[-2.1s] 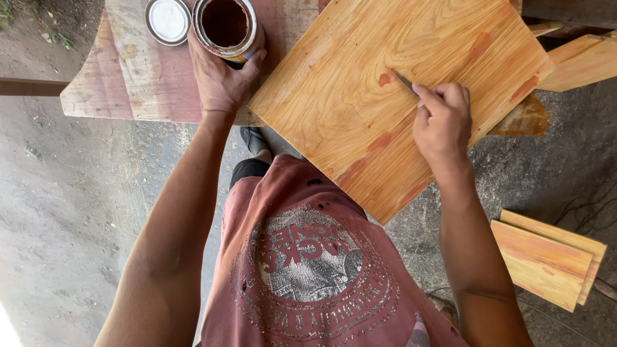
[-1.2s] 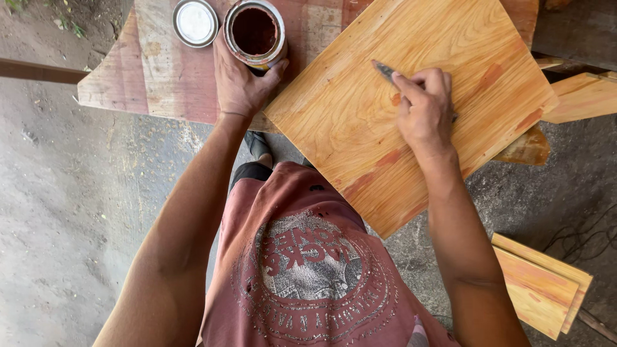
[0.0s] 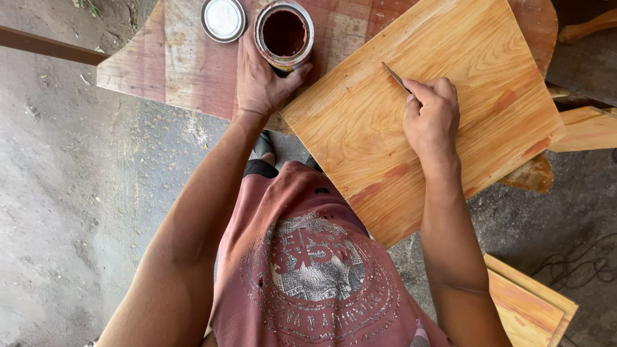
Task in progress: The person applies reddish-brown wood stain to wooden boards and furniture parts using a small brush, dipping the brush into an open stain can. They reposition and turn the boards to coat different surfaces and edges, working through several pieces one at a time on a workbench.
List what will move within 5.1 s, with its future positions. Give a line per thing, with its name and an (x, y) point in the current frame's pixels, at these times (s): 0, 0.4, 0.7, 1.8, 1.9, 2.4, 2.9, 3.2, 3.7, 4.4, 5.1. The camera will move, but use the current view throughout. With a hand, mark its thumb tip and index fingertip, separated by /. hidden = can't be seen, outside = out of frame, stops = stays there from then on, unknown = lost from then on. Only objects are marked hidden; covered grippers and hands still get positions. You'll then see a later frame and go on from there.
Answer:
small metal putty knife: (398, 80) (386, 86) (376, 57) (380, 107) (371, 107) (354, 98) (348, 99) (338, 118) (361, 87) (372, 68) (365, 78)
left hand: (309, 67)/(263, 17) (309, 68)/(263, 18) (309, 66)/(265, 20) (308, 70)/(263, 21) (309, 70)/(262, 20) (308, 66)/(264, 17) (304, 66)/(261, 17) (302, 66)/(259, 20) (302, 68)/(257, 22) (300, 70)/(254, 23) (298, 71)/(251, 24)
right hand: (407, 101)/(403, 84) (402, 101)/(396, 86) (400, 69)/(385, 53) (396, 116)/(392, 104) (385, 117)/(380, 104) (369, 119)/(364, 101) (360, 115)/(356, 100) (357, 130)/(350, 118) (371, 106)/(366, 94) (387, 89)/(384, 70) (380, 92)/(372, 78)

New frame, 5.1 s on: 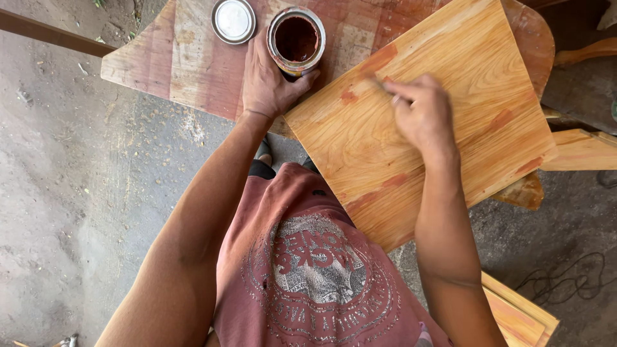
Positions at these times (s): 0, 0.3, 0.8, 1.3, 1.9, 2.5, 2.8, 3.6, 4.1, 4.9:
small metal putty knife: (380, 84) (394, 70) (418, 58) (442, 43) (439, 38) outside (472, 7) (488, 10) (446, 34) (334, 176)
open can of reddish-brown stain: (296, 40) (295, 40) (293, 41) (294, 40) (291, 38) (292, 35) (292, 34) (291, 34) (289, 32) (273, 77)
left hand: (315, 73)/(272, 24) (315, 73)/(273, 23) (314, 73)/(272, 25) (311, 73)/(270, 23) (309, 71)/(268, 23) (312, 70)/(271, 23) (311, 71)/(271, 21) (310, 70)/(269, 21) (309, 69)/(265, 19) (289, 89)/(253, 49)
right hand: (393, 98)/(386, 85) (403, 85)/(393, 67) (430, 82)/(431, 61) (446, 66)/(444, 46) (441, 57)/(440, 40) (497, 22)/(502, 2) (492, 21)/(494, 4) (499, 23)/(503, 5) (447, 64)/(440, 47) (359, 190)/(353, 176)

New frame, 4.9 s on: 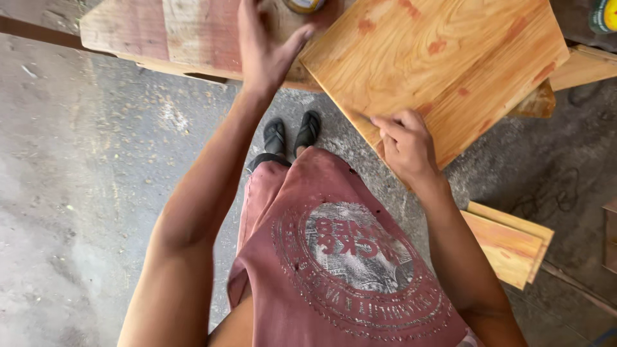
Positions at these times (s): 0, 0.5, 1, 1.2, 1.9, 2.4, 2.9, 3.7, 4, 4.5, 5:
small metal putty knife: (363, 117) (378, 101) (357, 104) (355, 62) (348, 55) (347, 53) (342, 66) (338, 63) (353, 58) (464, 133) (407, 124)
left hand: (310, 24)/outside (224, 155)/(231, 165) (217, 153)/(220, 151) (233, 164)/(237, 162) (261, 127)/(261, 123) (254, 130)/(254, 128) (249, 130)/(250, 128) (247, 127)/(250, 127) (251, 131)/(255, 131) (305, 119)/(305, 113) (346, 89)/(340, 99)
right hand: (392, 126)/(384, 113) (391, 125)/(385, 111) (382, 107)/(368, 98) (377, 72)/(366, 61) (365, 72)/(353, 60) (364, 71)/(353, 58) (365, 76)/(352, 61) (358, 80)/(347, 63) (357, 72)/(362, 82) (464, 149)/(467, 136) (416, 144)/(412, 132)

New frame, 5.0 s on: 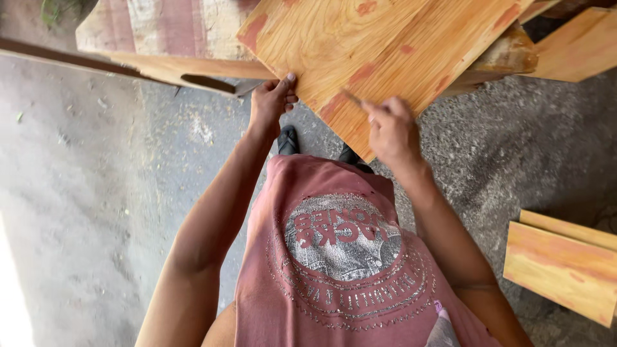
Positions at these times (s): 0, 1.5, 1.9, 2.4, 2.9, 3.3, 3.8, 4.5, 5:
small metal putty knife: (355, 99) (380, 79) (343, 104) (342, 108) (337, 106) (331, 97) (325, 107) (337, 102) (333, 92)
left hand: (292, 72)/(293, 85) (304, 65)/(297, 84) (304, 67)/(298, 84) (305, 68)/(299, 84) (308, 68)/(302, 84) (308, 66)/(301, 83) (310, 66)/(303, 81) (310, 65)/(305, 77) (297, 61)/(289, 71)
right hand: (369, 119)/(362, 107) (383, 100)/(381, 87) (357, 122)/(353, 110) (360, 115)/(350, 105) (353, 115)/(343, 103) (349, 107)/(340, 96) (348, 108)/(336, 102) (355, 104)/(342, 96) (354, 106)/(345, 101)

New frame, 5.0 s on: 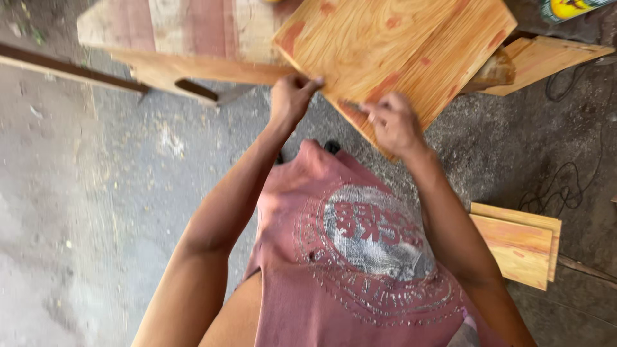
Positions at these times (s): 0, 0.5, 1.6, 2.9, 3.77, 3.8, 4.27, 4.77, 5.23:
small metal putty knife: (354, 105) hidden hidden (472, 35) (465, 33) (455, 41) (474, 32) (470, 40) (397, 61)
open can of reddish-brown stain: hidden outside (365, 129) (322, 46) (324, 46) (323, 46) (326, 44) stops
left hand: (320, 75)/(308, 84) outside (352, 149)/(363, 102) (326, 37)/(314, 30) (321, 42)/(316, 37) (321, 42)/(315, 37) (324, 42)/(318, 35) (333, 39)/(325, 27) (333, 33)/(321, 23)
right hand: (374, 119)/(366, 114) (415, 180)/(414, 169) (367, 147)/(368, 134) (481, 44)/(477, 34) (478, 50)/(474, 38) (475, 53)/(470, 41) (474, 53)/(468, 43) (471, 62)/(467, 47) (409, 75)/(403, 62)

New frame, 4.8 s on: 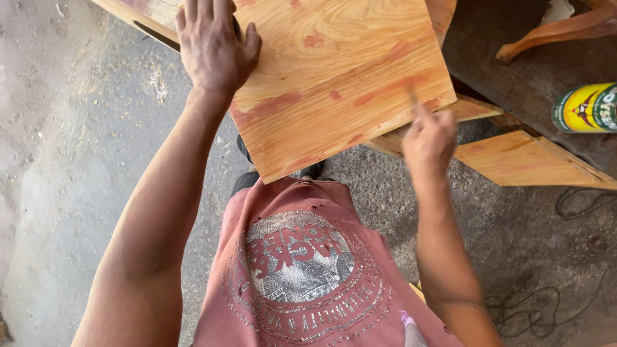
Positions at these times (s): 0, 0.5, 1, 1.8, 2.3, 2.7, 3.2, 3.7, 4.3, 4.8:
small metal putty knife: (414, 98) (331, 88) (283, 108) (386, 125) (371, 145) (458, 119) (450, 99) (448, 90) (443, 92) (445, 71)
open can of reddish-brown stain: (229, 33) (233, 31) (232, 26) (308, 73) (324, 116) (285, 32) (283, 21) stops
left hand: (244, 31)/(229, 14) (250, 27)/(235, 9) (252, 21)/outside (301, 95)/(301, 48) (350, 139)/(363, 105) (300, 63)/outside (304, 25)/(288, 5) stops
right hand: (409, 122)/(409, 105) (340, 107)/(339, 92) (302, 123)/(299, 110) (404, 143)/(400, 127) (379, 146)/(380, 139) (461, 137)/(468, 120) (455, 118)/(457, 104) (450, 115)/(452, 99) (444, 108)/(447, 93) (447, 96)/(450, 80)

